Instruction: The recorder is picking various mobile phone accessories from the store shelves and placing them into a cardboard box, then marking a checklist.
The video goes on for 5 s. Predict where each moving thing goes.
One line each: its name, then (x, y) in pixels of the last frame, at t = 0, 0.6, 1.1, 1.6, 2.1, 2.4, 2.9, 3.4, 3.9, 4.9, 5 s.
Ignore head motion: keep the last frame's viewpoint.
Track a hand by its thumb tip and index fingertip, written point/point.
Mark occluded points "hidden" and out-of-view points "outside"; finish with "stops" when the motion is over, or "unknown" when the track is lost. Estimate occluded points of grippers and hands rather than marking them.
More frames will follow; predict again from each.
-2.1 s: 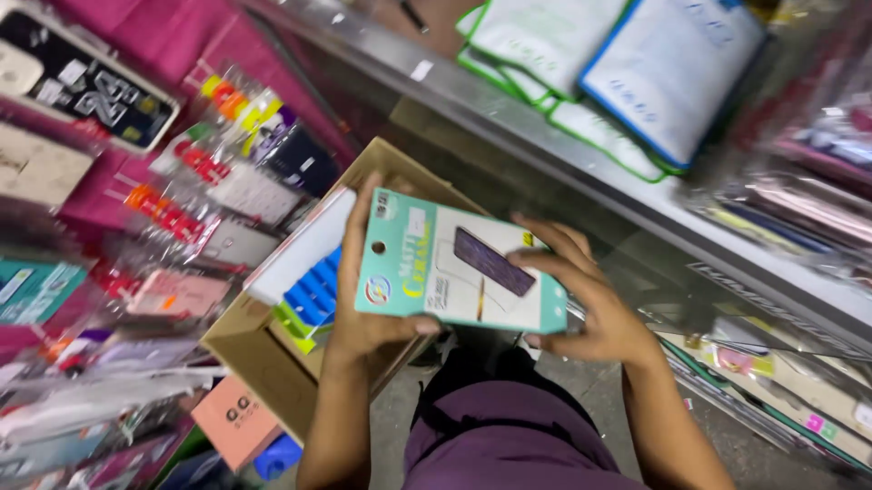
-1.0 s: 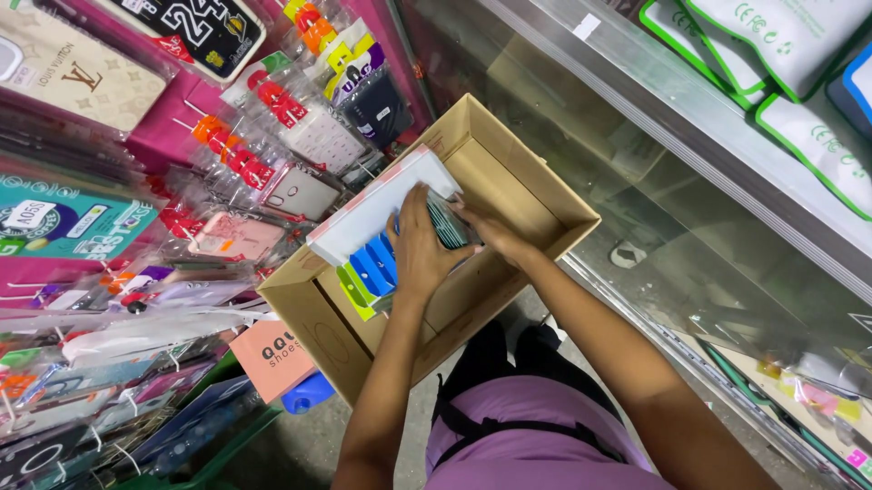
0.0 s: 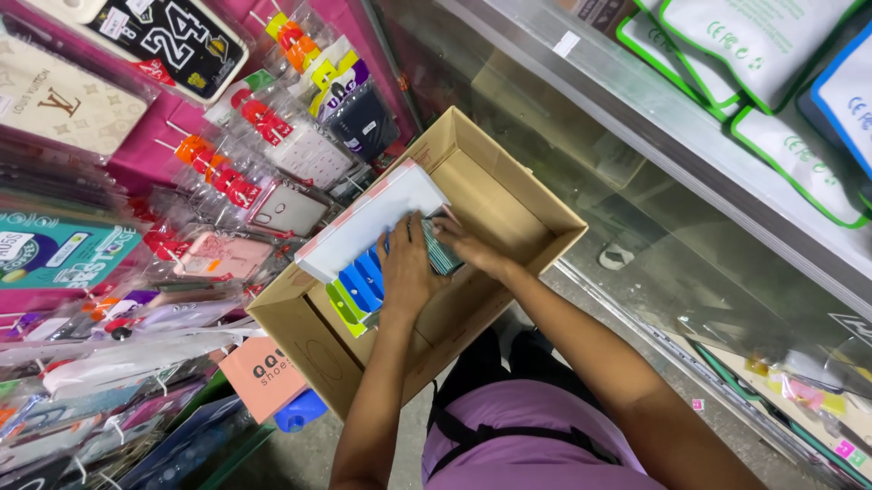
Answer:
teal matte ceramic screen protector pack: (437, 246) (431, 229) (431, 229) (431, 229) (431, 229) (431, 229) hidden hidden hidden hidden hidden
teal matte ceramic screen protector pack: hidden hidden outside outside outside outside (527, 285) (443, 241) (443, 247) (464, 248) (486, 249)
left hand: (453, 286)/(416, 213) (561, 282)/(545, 208) (832, 453)/outside outside outside (797, 393)/(788, 298) (551, 345)/(450, 199) (486, 272)/(415, 203) (471, 279)/(418, 218) (490, 267)/(452, 203) (519, 260)/(489, 199)
right hand: (434, 230)/(433, 216) (546, 259)/(532, 241) outside outside outside outside (595, 333)/(585, 270) (470, 226)/(451, 223) (447, 227)/(443, 213) (480, 248)/(472, 231) (514, 250)/(503, 232)

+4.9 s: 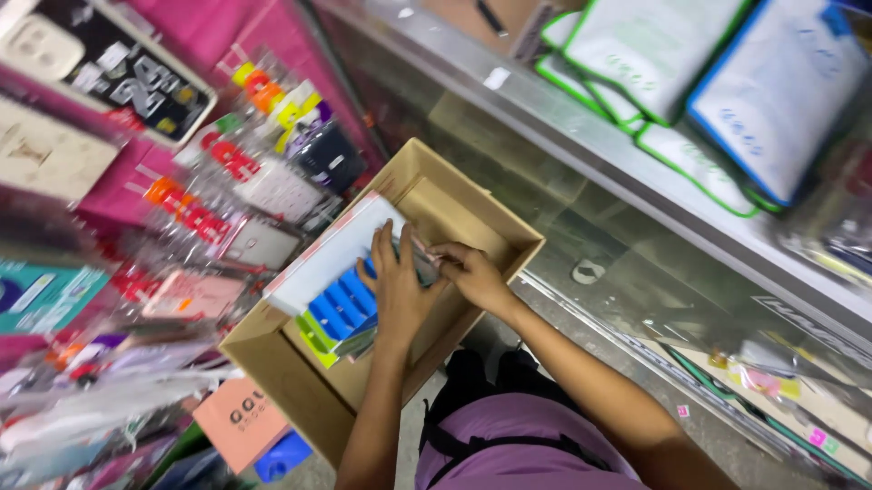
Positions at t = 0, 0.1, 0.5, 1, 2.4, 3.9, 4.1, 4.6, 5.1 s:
teal matte ceramic screen protector pack: outside outside outside outside (681, 363) (399, 267) (407, 271) (404, 272) (434, 272)
left hand: (450, 280)/(408, 223) (472, 271)/(438, 215) (633, 304)/(643, 263) (811, 388)/(846, 377) (702, 456)/(615, 218) (437, 287)/(373, 239) (435, 296)/(375, 243) (426, 298)/(380, 240) (475, 281)/(430, 222)
right hand: (440, 264)/(432, 249) (468, 262)/(457, 246) outside/(860, 362) outside (698, 457)/(709, 347) (415, 249)/(409, 254) (408, 258)/(405, 250) (399, 272)/(407, 248) (469, 271)/(463, 252)

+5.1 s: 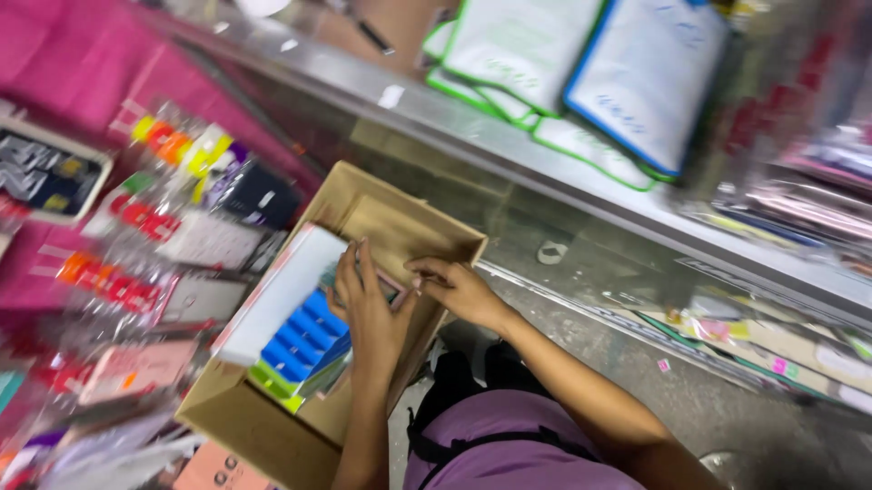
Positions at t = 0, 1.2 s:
left hand: (423, 289)/(365, 239) (709, 332)/(724, 315)
right hand: (417, 280)/(410, 262) outside

